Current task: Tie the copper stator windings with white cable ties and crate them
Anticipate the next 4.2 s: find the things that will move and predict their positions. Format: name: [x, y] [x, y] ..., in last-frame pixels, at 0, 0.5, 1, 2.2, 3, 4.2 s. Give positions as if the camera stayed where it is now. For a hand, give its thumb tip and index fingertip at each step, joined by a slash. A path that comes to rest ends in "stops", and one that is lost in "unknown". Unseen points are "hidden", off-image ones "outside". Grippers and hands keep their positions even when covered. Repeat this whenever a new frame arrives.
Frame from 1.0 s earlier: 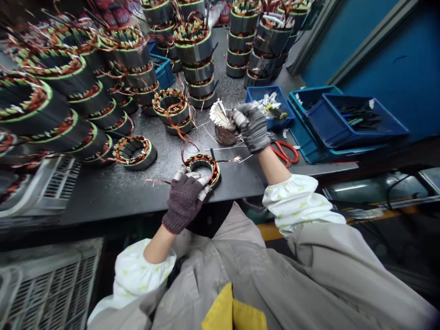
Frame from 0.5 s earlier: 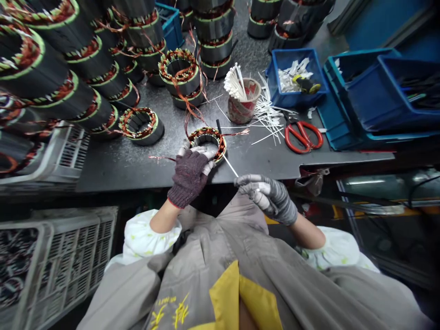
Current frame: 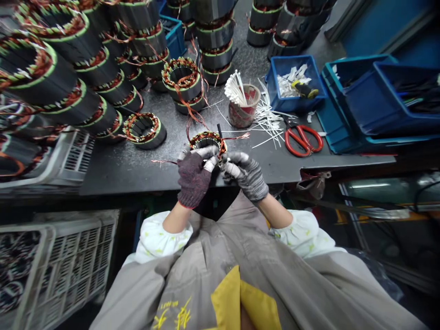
copper-wound stator: [208, 151] [207, 151] [209, 151] [216, 157] [211, 158] [207, 154]
left hand: [212, 157]/[213, 149] [217, 166]/[220, 156] [220, 163]/[220, 159] [217, 174]/[220, 169] [215, 178]/[221, 172] [212, 167]/[216, 161]
right hand: [223, 164]/[223, 163] [220, 160]/[219, 162] [256, 142]/[242, 153] [228, 155]/[223, 160] [217, 157]/[217, 160] [257, 147]/[245, 153]

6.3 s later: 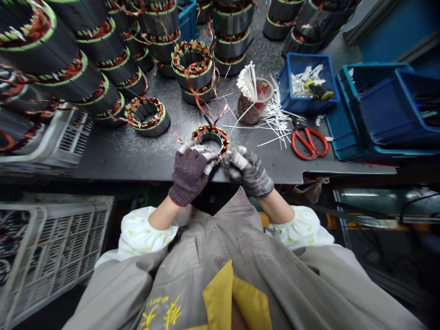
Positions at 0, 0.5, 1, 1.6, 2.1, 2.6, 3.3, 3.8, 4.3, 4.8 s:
copper-wound stator: [210, 146] [223, 154] [221, 154] [216, 148] [214, 142] stops
white cable tie: [221, 158] [234, 150] [244, 137] hidden hidden hidden hidden hidden hidden hidden
white cable tie: hidden hidden hidden [251, 81] [265, 95] [242, 161] [236, 165] [238, 161] [233, 167] [236, 169]
left hand: [212, 162]/[215, 157] [215, 175]/[229, 165] [213, 175]/[222, 170] [218, 166]/[226, 160] [218, 159]/[223, 151] stops
right hand: [232, 156]/[225, 164] [235, 164]/[230, 151] [227, 157]/[225, 158] [245, 97]/[250, 89] [279, 87]/[279, 89] [259, 185]/[249, 188] [245, 189]/[235, 190] [246, 182]/[235, 185] [245, 186]/[233, 188] [251, 188]/[238, 191]

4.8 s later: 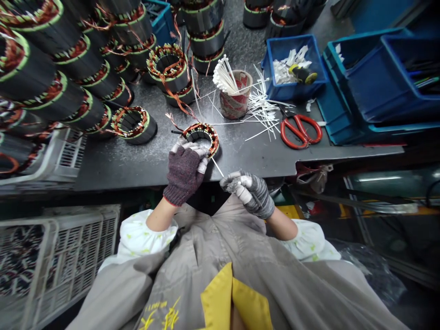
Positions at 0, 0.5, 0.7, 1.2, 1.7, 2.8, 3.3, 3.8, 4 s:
copper-wound stator: [200, 143] [201, 143] [202, 144] [203, 143] [202, 144] [215, 152] [212, 145] stops
red-handled scissors: [297, 126] [297, 126] [297, 126] [297, 126] [297, 126] [297, 126] [291, 125] [279, 148] [245, 155]
white cable tie: [218, 168] [206, 155] [212, 157] [213, 156] [213, 156] [225, 120] [213, 140] [208, 139] [207, 139]
left hand: [204, 160]/[207, 154] [203, 154]/[199, 139] [207, 153]/[209, 149] [208, 159]/[210, 150] [210, 162]/[211, 152] [215, 172]/[218, 168] [208, 159]/[208, 155] [207, 155]/[207, 156] [205, 157]/[204, 158]
right hand: [234, 186]/[223, 190] [217, 157]/[213, 161] [215, 154]/[220, 157] [211, 156]/[215, 157] [209, 157]/[217, 164] [214, 146]/[215, 151] [285, 112]/[306, 123] [266, 157]/[273, 144] [237, 166]/[247, 147]

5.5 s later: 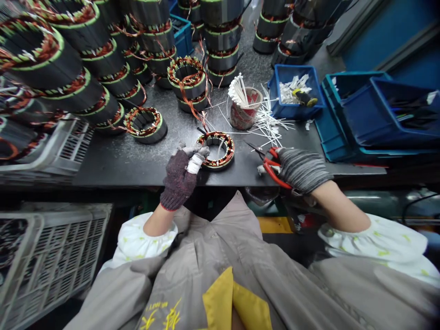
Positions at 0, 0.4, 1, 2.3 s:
copper-wound stator: [216, 150] [216, 150] [220, 159] [152, 117]
red-handled scissors: [271, 163] [251, 169] hidden hidden
left hand: [199, 155]/[203, 150] [201, 153]/[203, 149] [222, 179]/[214, 174] unknown
right hand: [260, 167]/[274, 160] [250, 172]/[259, 165] [218, 166]/[209, 152] [219, 164]/[215, 154]

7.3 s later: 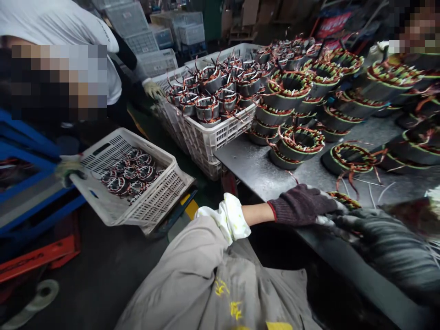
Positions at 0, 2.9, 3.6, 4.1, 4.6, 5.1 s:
copper-wound stator: [340, 207] [344, 209] [345, 202] [345, 203] [345, 204] [350, 206]
white cable tie: hidden hidden hidden outside [376, 249] [381, 230]
left hand: [332, 220]/[335, 208] [342, 226]/[341, 214] [339, 217]/[346, 212] [341, 217]/[346, 212] [342, 221]/[344, 215] [353, 215]/[353, 208]
right hand: [339, 224]/[328, 221] outside/[424, 248] [366, 224]/[354, 220] outside [390, 295]/[358, 276] [394, 240]/[373, 228]

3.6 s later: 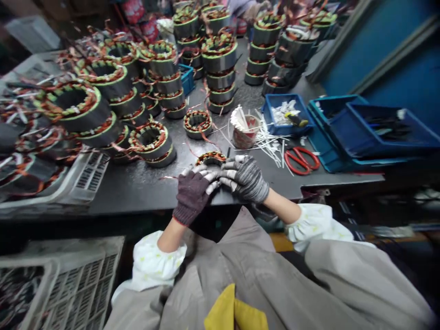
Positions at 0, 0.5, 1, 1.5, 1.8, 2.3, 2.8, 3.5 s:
white cable tie: hidden [266, 132] [235, 191] [228, 178] [222, 177] [218, 173] [227, 178] hidden
left hand: [216, 183]/[217, 175] [217, 182]/[219, 174] [219, 184]/[220, 176] [219, 175]/[218, 169] [218, 175]/[207, 160] [222, 176]/[213, 163] [221, 177]/[223, 173] [224, 187]/[225, 181]
right hand: [225, 176]/[223, 177] [276, 119]/[272, 120] [253, 215]/[240, 218] [233, 181]/[228, 178] [231, 182]/[235, 183] [228, 184]/[233, 185] [229, 179]/[234, 183] [231, 185]/[229, 185]

